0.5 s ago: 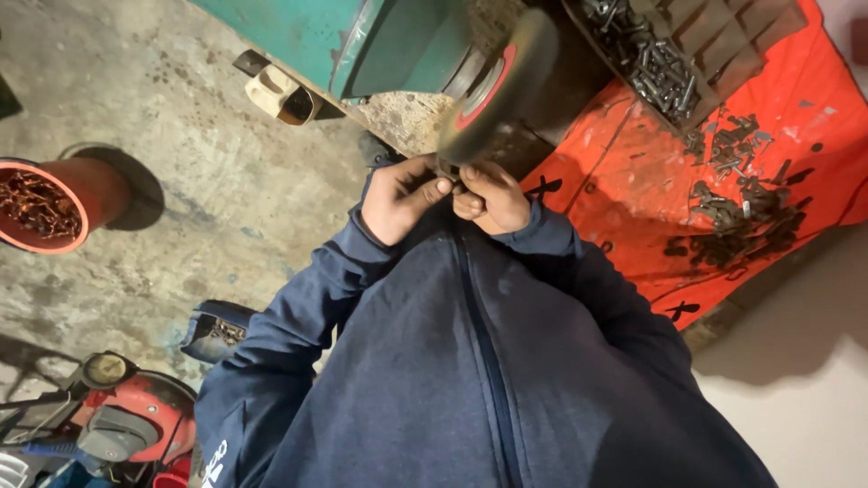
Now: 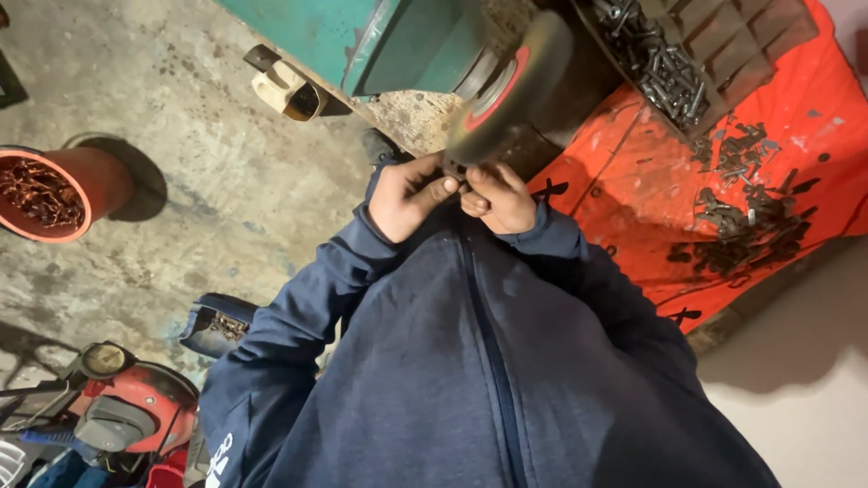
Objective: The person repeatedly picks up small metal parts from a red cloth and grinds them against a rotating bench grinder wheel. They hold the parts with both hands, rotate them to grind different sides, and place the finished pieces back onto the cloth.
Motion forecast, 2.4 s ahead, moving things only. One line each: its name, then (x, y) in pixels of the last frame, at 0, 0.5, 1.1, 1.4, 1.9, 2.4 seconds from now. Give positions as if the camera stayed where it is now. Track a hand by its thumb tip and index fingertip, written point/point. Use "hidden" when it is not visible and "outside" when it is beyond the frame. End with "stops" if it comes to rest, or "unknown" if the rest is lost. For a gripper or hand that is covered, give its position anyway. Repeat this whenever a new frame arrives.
rusty metal hex nut: (456, 169) (443, 175) (455, 167) (449, 162) (436, 158) (451, 173)
left hand: (455, 181)/(463, 173) (439, 194)/(443, 159) (460, 180)/(450, 159) (456, 176)/(448, 160) (440, 181)/(432, 140) (450, 195)/(444, 158)
right hand: (478, 169)/(470, 176) (458, 177)/(446, 187) (472, 167)/(459, 171) (464, 164)/(452, 162) (450, 170)/(438, 166) (460, 192)/(450, 184)

